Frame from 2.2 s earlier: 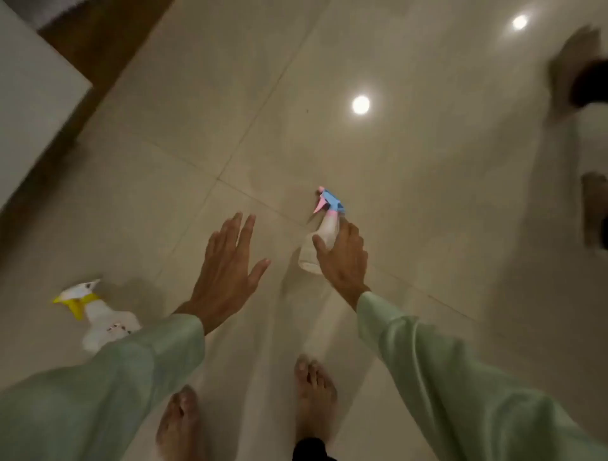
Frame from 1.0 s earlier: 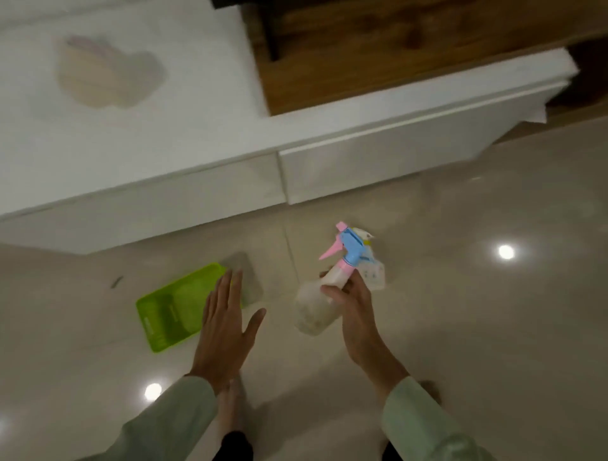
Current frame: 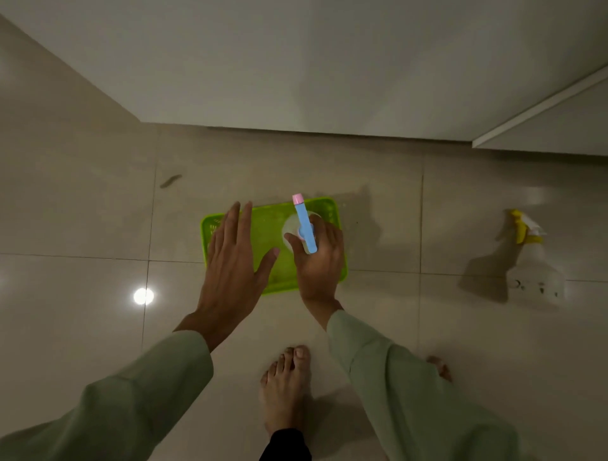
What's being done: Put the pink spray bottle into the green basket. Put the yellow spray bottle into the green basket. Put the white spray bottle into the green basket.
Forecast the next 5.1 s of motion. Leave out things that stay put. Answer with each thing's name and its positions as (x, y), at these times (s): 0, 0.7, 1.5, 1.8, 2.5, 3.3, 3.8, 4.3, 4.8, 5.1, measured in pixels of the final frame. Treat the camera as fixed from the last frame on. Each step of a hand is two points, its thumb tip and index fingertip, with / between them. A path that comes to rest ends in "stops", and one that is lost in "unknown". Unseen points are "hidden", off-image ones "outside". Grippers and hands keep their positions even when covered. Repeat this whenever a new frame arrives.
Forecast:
yellow and white spray bottle: (533, 266) (533, 266) (528, 273) (526, 264) (263, 274) (228, 241) (234, 237) stops
left hand: (276, 248)/(246, 204) (480, 261)/(472, 200) (516, 262)/(509, 219) (472, 277)/(453, 223) (194, 297)/(154, 241) (193, 258)/(164, 220) (23, 122)/outside unknown
right hand: (287, 231)/(308, 224) (541, 267)/(560, 251) (525, 267)/(522, 262) (528, 255)/(524, 241) (249, 271)/(274, 252) (210, 253)/(240, 230) (133, 153)/outside unknown

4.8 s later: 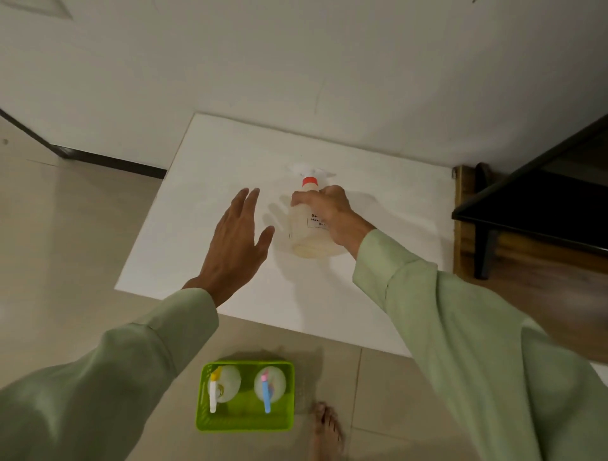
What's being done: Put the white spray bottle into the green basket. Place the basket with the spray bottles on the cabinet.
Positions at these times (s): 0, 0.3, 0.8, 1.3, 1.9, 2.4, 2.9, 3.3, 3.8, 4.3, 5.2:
pink and blue spray bottle: (269, 385) (269, 385) (269, 385) (269, 385) (269, 385) (269, 385) (269, 387) (268, 388) (268, 389) (277, 379) (307, 340)
yellow and white spray bottle: (223, 384) (223, 384) (223, 384) (223, 384) (223, 384) (219, 386) (217, 390) (215, 394) (212, 397) (220, 381) (185, 327)
white spray bottle with red collar: (313, 215) (310, 242) (233, 415) (232, 428) (238, 413) (236, 419) (236, 419) (236, 419) (236, 419) (247, 406) (232, 390)
green plastic basket: (246, 397) (246, 397) (246, 397) (246, 397) (246, 397) (246, 397) (246, 397) (246, 397) (246, 397) (248, 393) (242, 362)
left hand: (271, 226)/(253, 188) (262, 254)/(246, 215) (180, 406)/(173, 357) (193, 429)/(189, 392) (214, 402)/(205, 377) (211, 392)/(207, 397) (213, 393)/(208, 398) (214, 396)/(209, 390) (196, 417)/(190, 395) (202, 408)/(205, 389) (128, 380)/(150, 350)
right hand: (289, 199)/(305, 201) (295, 227)/(304, 217) (227, 421)/(247, 391) (224, 428)/(236, 423) (233, 424)/(246, 404) (265, 417)/(285, 402) (265, 392)/(274, 392) (255, 398)/(276, 383) (288, 416)/(301, 404) (290, 417)/(287, 393) (326, 418)/(317, 378)

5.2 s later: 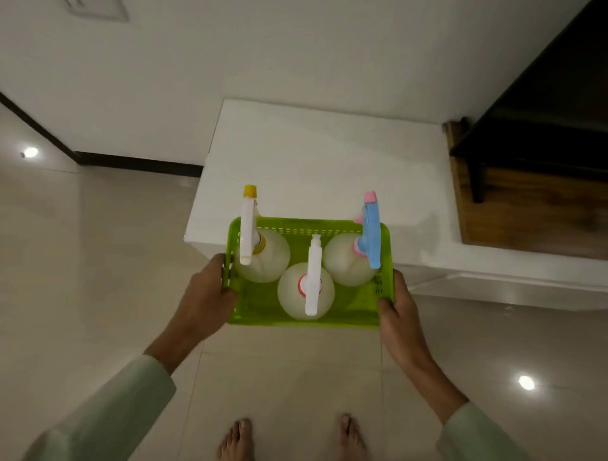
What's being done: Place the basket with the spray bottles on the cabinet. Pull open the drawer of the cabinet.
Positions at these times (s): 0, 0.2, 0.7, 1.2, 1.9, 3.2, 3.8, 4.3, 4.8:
pink and blue spray bottle: (355, 253) (355, 215) (349, 183) (346, 177) stops
yellow and white spray bottle: (259, 250) (264, 208) (271, 174) (271, 169) stops
white spray bottle with red collar: (308, 287) (308, 246) (307, 204) (307, 197) stops
green plastic basket: (309, 272) (309, 235) (308, 198) (308, 193) stops
white cabinet drawer: (305, 269) (305, 269) (305, 269) (305, 269) (305, 269) (314, 274) (316, 297) (316, 303) (314, 323)
left hand: (227, 287)/(238, 265) (230, 245)/(239, 224) (241, 204)/(244, 187) (221, 211)/(226, 202) (243, 202)/(236, 187) (242, 200)/(231, 186) (257, 296)/(259, 278) (271, 337)/(277, 324) (261, 386)/(269, 371)
right hand: (382, 301)/(371, 271) (380, 266)/(368, 244) (369, 226)/(361, 213) (363, 265)/(361, 262) (317, 291)/(308, 288) (332, 282)/(316, 277) (324, 350)/(319, 337) (329, 343)/(322, 332) (331, 393)/(319, 374)

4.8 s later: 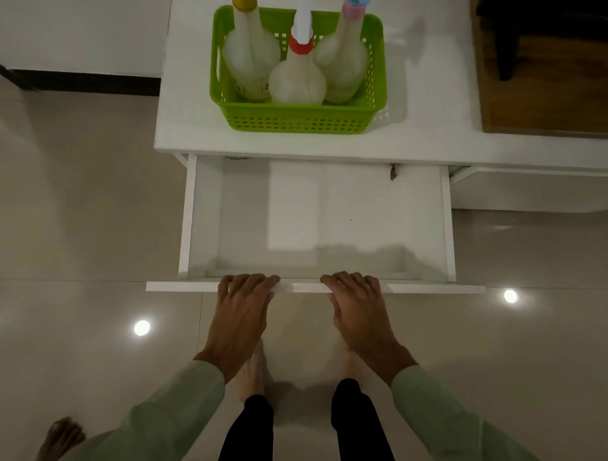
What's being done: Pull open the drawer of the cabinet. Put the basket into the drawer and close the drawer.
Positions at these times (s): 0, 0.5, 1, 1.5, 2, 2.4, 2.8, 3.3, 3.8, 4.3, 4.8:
pink and blue spray bottle: (344, 52) (344, 52) (344, 52) (345, 53) (368, 99) (362, 196) (345, 223) (337, 240) (341, 225) stops
yellow and white spray bottle: (251, 48) (251, 48) (251, 48) (250, 48) (257, 95) (266, 198) (275, 221) (278, 239) (285, 224) stops
white spray bottle with red collar: (298, 70) (298, 70) (298, 70) (300, 74) (315, 129) (317, 231) (312, 247) (309, 262) (313, 247) stops
green plastic basket: (298, 71) (298, 71) (298, 71) (299, 72) (313, 120) (318, 219) (312, 237) (308, 252) (313, 237) stops
white cabinet drawer: (316, 233) (317, 248) (317, 245) (317, 245) (317, 245) (317, 245) (317, 245) (317, 245) (317, 245) (318, 232) (317, 205)
left hand: (265, 298)/(272, 283) (265, 324)/(276, 300) (258, 146)/(242, 114) (224, 86)/(214, 49) (220, 148)/(219, 101) (232, 247)/(231, 211) (253, 250)/(250, 230) (260, 262)/(252, 248) (277, 284)/(270, 262) (291, 311)/(299, 291) (296, 238)/(286, 166)
right hand: (339, 299)/(326, 283) (334, 323)/(321, 304) (362, 145)/(372, 122) (376, 93)/(371, 61) (404, 149)/(393, 110) (397, 247)/(389, 208) (371, 258)/(366, 241) (356, 259)/(359, 255) (343, 285)/(345, 274) (344, 299)/(328, 285) (342, 240)/(340, 191)

